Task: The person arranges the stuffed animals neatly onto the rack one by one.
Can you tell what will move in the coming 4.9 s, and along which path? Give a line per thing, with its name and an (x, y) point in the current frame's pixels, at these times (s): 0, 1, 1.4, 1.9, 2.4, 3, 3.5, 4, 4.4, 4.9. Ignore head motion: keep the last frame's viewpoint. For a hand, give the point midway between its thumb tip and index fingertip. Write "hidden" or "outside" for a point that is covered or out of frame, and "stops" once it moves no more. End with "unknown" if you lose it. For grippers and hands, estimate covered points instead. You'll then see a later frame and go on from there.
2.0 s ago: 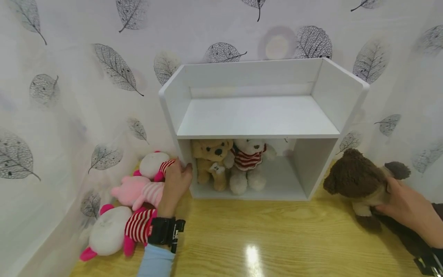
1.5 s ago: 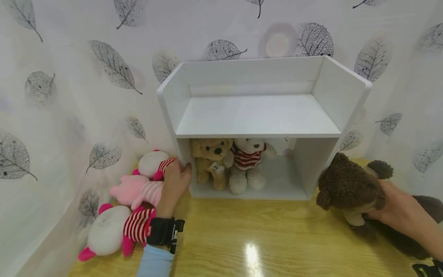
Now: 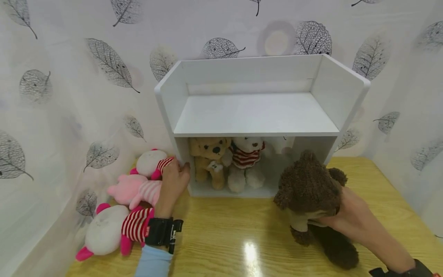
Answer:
dark brown teddy bear: (314, 206) (287, 185) (283, 179) (278, 170) (276, 166) (278, 164) (281, 164) stops
right hand: (315, 200) (290, 181) (286, 172) (287, 166) (284, 159) (281, 166) (266, 186) (270, 181) stops

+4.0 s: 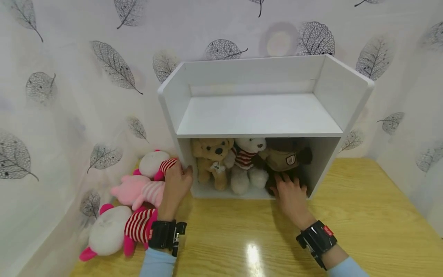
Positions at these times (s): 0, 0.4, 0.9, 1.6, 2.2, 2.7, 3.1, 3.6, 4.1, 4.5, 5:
large pink and white panda with yellow glasses: (123, 229) (123, 229) (123, 229) (123, 229) (123, 229) (123, 227) (132, 228) (177, 229) (224, 223) (207, 225) (208, 228)
left hand: (187, 170) (187, 170) (188, 170) (188, 171) (168, 214) (161, 230) (167, 233) (191, 224) (202, 220) (180, 236) (190, 223)
right hand: (273, 182) (274, 178) (275, 179) (297, 174) (329, 163) (325, 156) (324, 159) stops

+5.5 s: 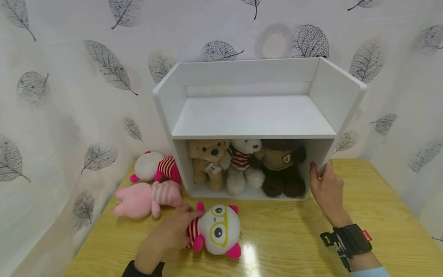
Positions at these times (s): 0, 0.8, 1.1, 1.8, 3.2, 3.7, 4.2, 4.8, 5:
large pink and white panda with yellow glasses: (204, 229) (203, 227) (204, 228) (227, 209) (268, 160) (284, 123) (278, 91) (278, 81) (276, 74)
left hand: (195, 228) (198, 228) (200, 226) (221, 210) (258, 169) (272, 139) (269, 103) (268, 93) (268, 90)

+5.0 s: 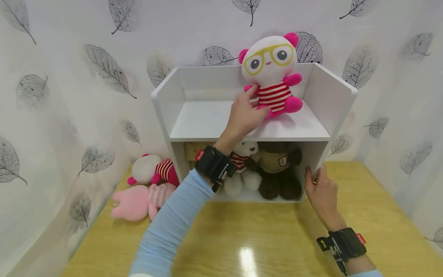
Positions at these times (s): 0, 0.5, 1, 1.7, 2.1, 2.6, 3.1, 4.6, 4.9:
large pink and white panda with yellow glasses: (271, 78) (282, 76) (295, 75) stops
left hand: (264, 94) (281, 96) (295, 98) (296, 100) (299, 110) (310, 130) (320, 153) (290, 215) (282, 216)

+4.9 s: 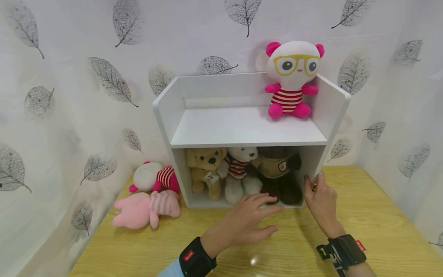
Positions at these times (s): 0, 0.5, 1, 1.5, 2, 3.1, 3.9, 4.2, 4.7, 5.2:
light pink plush frog: (146, 209) (146, 209) (146, 209) (146, 209) (146, 209) (148, 212) (180, 218) (197, 215) (206, 221) (210, 227)
left hand: (282, 220) (273, 220) (254, 215) (225, 212) (199, 213) (156, 215) (179, 217) (188, 209) (190, 213) (194, 223)

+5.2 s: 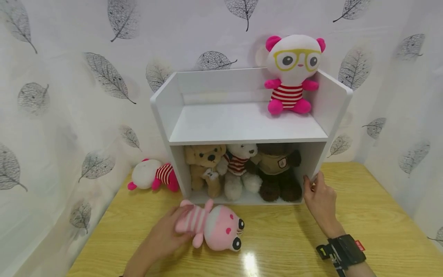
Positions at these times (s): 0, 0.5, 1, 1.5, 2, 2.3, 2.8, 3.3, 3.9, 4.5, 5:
light pink plush frog: (210, 225) (210, 228) (212, 222) (212, 223) (212, 224) (212, 224) (216, 222) (225, 216) (234, 206) (243, 195) (247, 180)
left hand: (194, 221) (201, 221) (202, 223) (202, 222) (202, 223) (201, 223) (207, 223) (216, 218) (223, 211) (228, 199) (231, 188)
right hand: (310, 177) (310, 177) (311, 172) (313, 162) (314, 164) stops

